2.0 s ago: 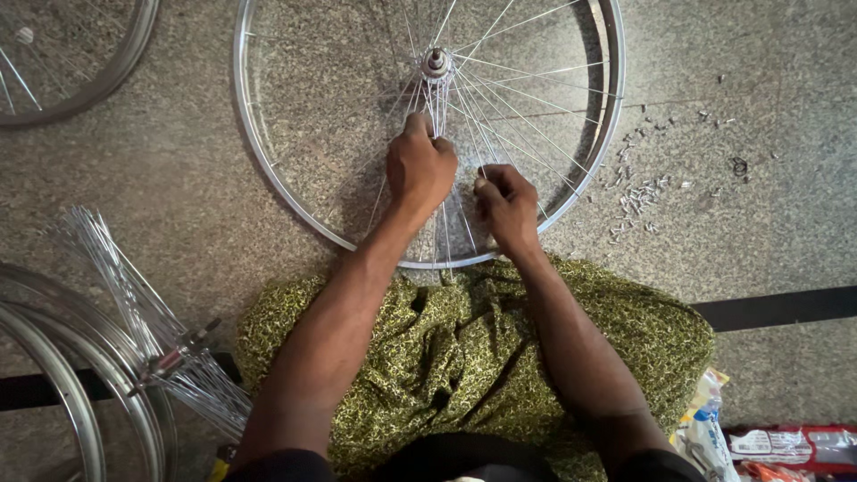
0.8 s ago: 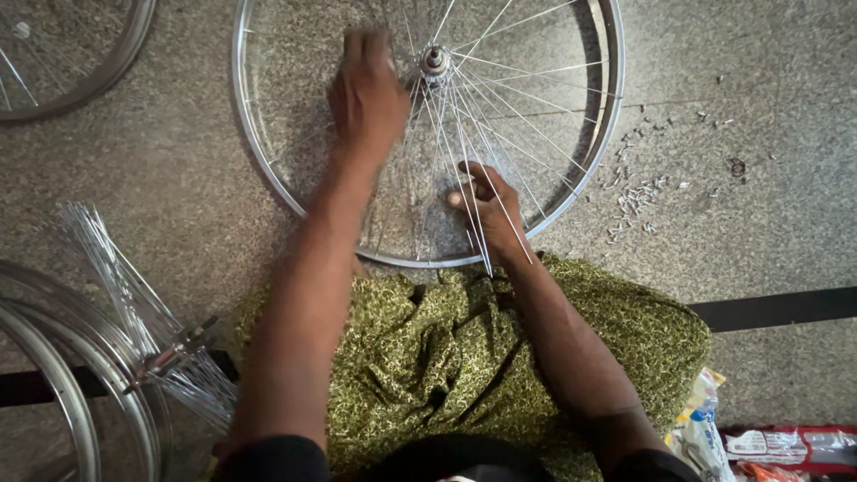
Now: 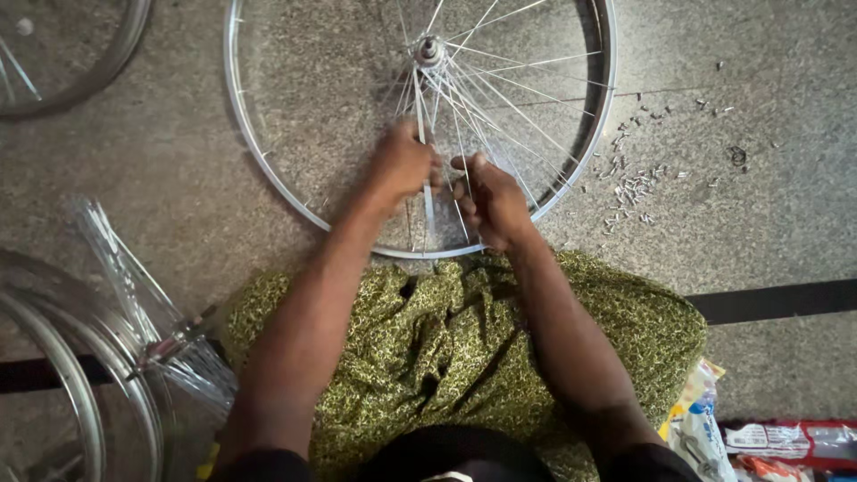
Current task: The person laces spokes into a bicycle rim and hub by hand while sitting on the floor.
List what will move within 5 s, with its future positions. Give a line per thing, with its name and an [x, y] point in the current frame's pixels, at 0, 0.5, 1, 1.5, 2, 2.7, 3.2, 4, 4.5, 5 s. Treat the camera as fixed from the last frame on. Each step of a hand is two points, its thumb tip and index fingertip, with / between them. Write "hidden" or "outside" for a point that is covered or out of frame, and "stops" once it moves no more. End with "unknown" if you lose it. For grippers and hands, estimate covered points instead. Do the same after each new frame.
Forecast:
partly laced silver bicycle wheel: [423, 67] [425, 68] [438, 69] [446, 84] [413, 78] [387, 107] [386, 99] [389, 87] [397, 90] [396, 94]
left hand: [426, 153]/[430, 144] [436, 164]/[418, 176] [437, 216]/[424, 231] [437, 227]/[419, 232] [451, 221]/[445, 223] [469, 204]/[460, 196] [473, 197]/[463, 198] [479, 197]/[466, 194] [477, 191]/[469, 194] [481, 202]/[473, 200]
right hand: [481, 162]/[455, 170] [434, 213]/[428, 224] [458, 260]/[461, 237] [470, 248]/[468, 231] [490, 194]/[486, 184] [493, 163]/[479, 150] [630, 157]/[652, 137] [596, 165]/[597, 156] [655, 159]/[655, 159] [633, 203]/[635, 182]

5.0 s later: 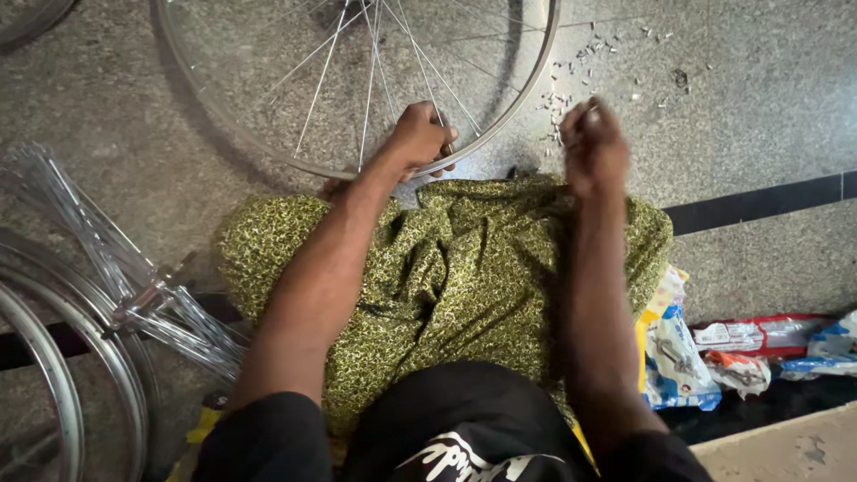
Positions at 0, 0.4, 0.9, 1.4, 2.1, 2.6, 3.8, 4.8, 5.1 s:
partly laced silver bicycle wheel: [367, 21] [369, 34] [367, 42] [365, 40] [366, 49] [363, 43] [356, 35] [352, 28] [343, 28]
left hand: [455, 130]/[447, 130] [461, 130]/[450, 128] [460, 131]/[444, 127] [457, 135]/[443, 135] [455, 132]/[443, 132] [443, 145]/[437, 140] [453, 142]/[431, 153] [430, 158]/[408, 178] [406, 152]/[418, 135]
right hand: [592, 119]/[592, 100] [478, 166]/[477, 156] [459, 164]/[465, 160] [457, 163]/[465, 163] [460, 165]/[459, 167] [455, 163]/[463, 163] [452, 166]/[455, 164] [512, 144]/[508, 133] [482, 152]/[479, 146]

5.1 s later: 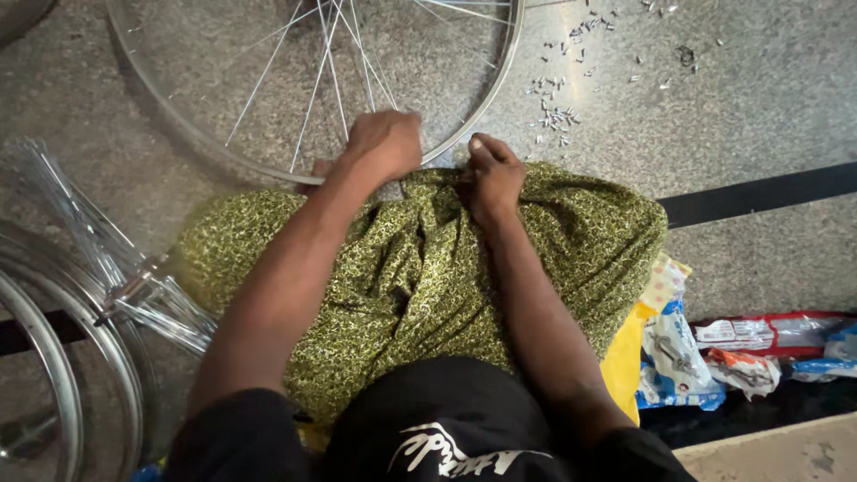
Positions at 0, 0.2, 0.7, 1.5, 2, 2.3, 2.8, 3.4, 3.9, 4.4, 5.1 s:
partly laced silver bicycle wheel: [324, 20] [317, 24] [321, 25] [324, 21] [322, 16] [319, 19] [324, 21] [320, 20] outside outside outside
left hand: [394, 148]/[407, 129] [412, 138]/[411, 133] [434, 136]/[439, 126] [450, 127]/[442, 125] [445, 127]/[437, 135] [446, 123]/[441, 129] [447, 125]/[441, 131] [447, 124]/[431, 135] [435, 135]/[427, 145] [450, 135]/[448, 133] [452, 149]/[440, 149]
right hand: [473, 146]/[471, 140] [458, 153]/[456, 142] [454, 147]/[459, 141] [453, 152]/[457, 148] [451, 153]/[455, 150] [450, 151]/[456, 147] [450, 151]/[456, 147] [446, 152]/[446, 149] [447, 154]/[448, 151] [446, 152]/[446, 148] [477, 140]/[473, 135]

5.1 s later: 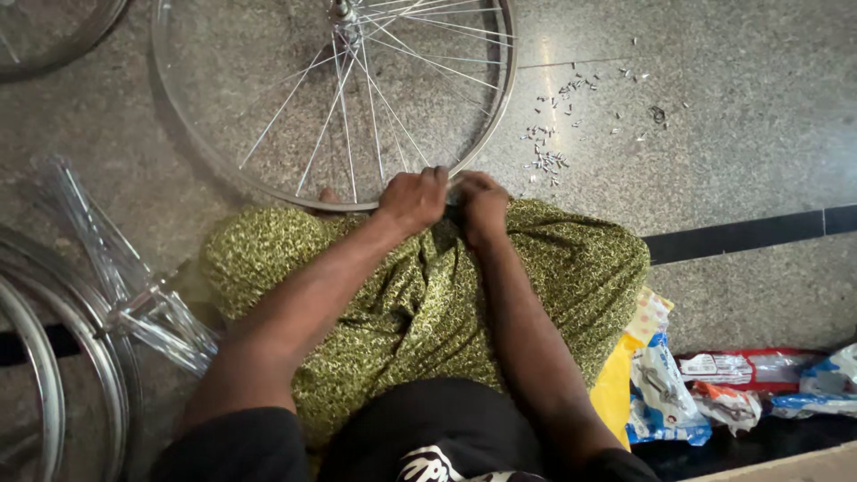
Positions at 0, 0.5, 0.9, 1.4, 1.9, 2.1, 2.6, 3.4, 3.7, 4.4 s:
partly laced silver bicycle wheel: [340, 37] [334, 45] [315, 39] [318, 33] [316, 31] [326, 41] [332, 61] [327, 70] [326, 66] [329, 56]
left hand: [444, 182]/[433, 182] [388, 164]/[369, 178] [378, 71]/[383, 69] [390, 41]/[393, 45] [385, 84]/[381, 98] [398, 130]/[382, 133] [413, 162]/[407, 156] [421, 161]/[410, 149] [432, 175]/[423, 169] [423, 181]/[415, 181]
right hand: [467, 175]/[464, 170] [502, 169]/[498, 158] [506, 158]/[497, 153] [490, 151]/[481, 148] [507, 155]/[505, 147] [497, 156]/[493, 152] [430, 194]/[432, 190] [433, 187]/[439, 185] [428, 192]/[433, 191] [427, 196]/[430, 195]

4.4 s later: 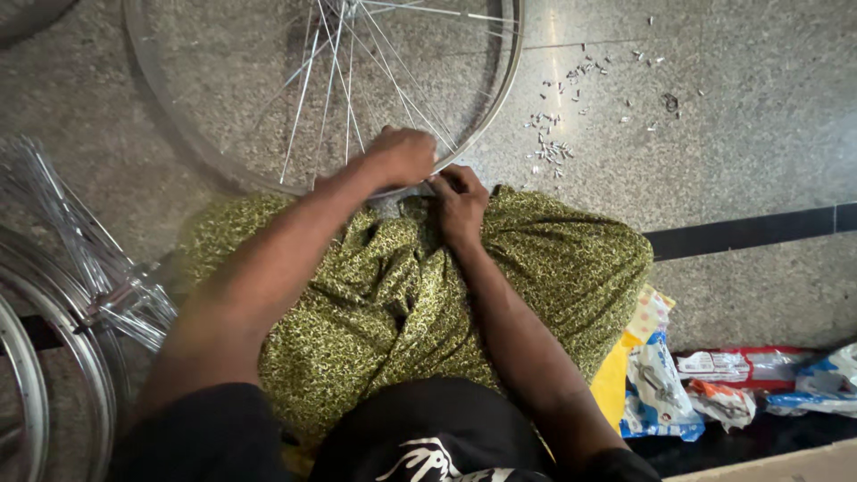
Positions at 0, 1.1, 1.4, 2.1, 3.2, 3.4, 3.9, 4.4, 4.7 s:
partly laced silver bicycle wheel: [335, 24] [332, 31] [335, 29] [323, 38] [327, 45] [326, 45] [328, 46] [324, 41] [331, 37]
left hand: [432, 162]/[423, 162] [430, 168]/[420, 164] [421, 166]/[422, 168] [406, 142]/[412, 135] [434, 140]/[430, 145] [436, 142]/[430, 152] [438, 137]/[433, 146] [439, 146]/[436, 151] [447, 148]/[444, 148]
right hand: [435, 178]/[439, 177] [449, 173]/[445, 173] [477, 168]/[470, 156] [448, 175]/[444, 161] [440, 163]/[446, 159] stops

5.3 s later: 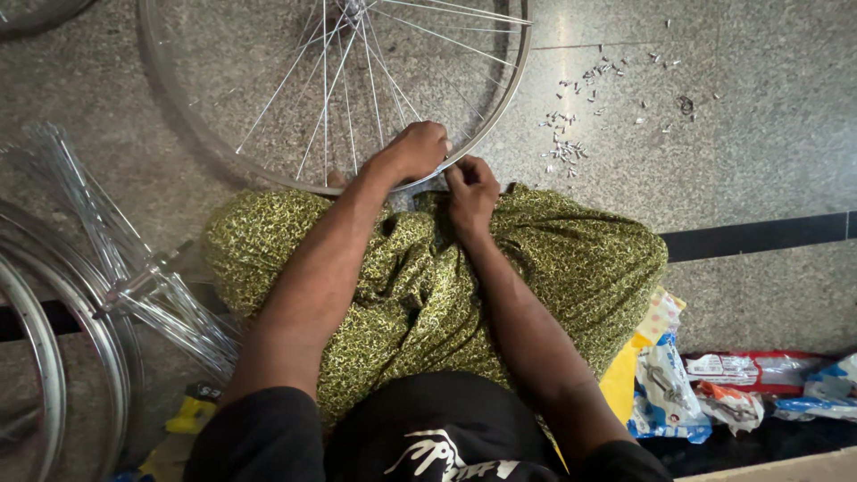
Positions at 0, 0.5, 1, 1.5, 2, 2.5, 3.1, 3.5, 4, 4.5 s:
partly laced silver bicycle wheel: [345, 25] [347, 17] [352, 17] [354, 20] [348, 28] [353, 21] [363, 21] [378, 19] stops
left hand: [450, 145]/[440, 148] [448, 148]/[441, 151] [460, 148]/[455, 145] [456, 147]/[449, 144] [452, 141]/[446, 143] [459, 141]/[454, 144] [473, 134]/[471, 137] [485, 135]/[481, 134] stops
right hand: [453, 169]/[456, 166] [451, 170]/[454, 165] [464, 166]/[468, 163] [457, 164]/[463, 157] [456, 163]/[461, 162] [460, 165]/[460, 159] [481, 157]/[475, 161] [492, 148]/[489, 164] [491, 152]/[486, 166] [491, 152]/[482, 162]

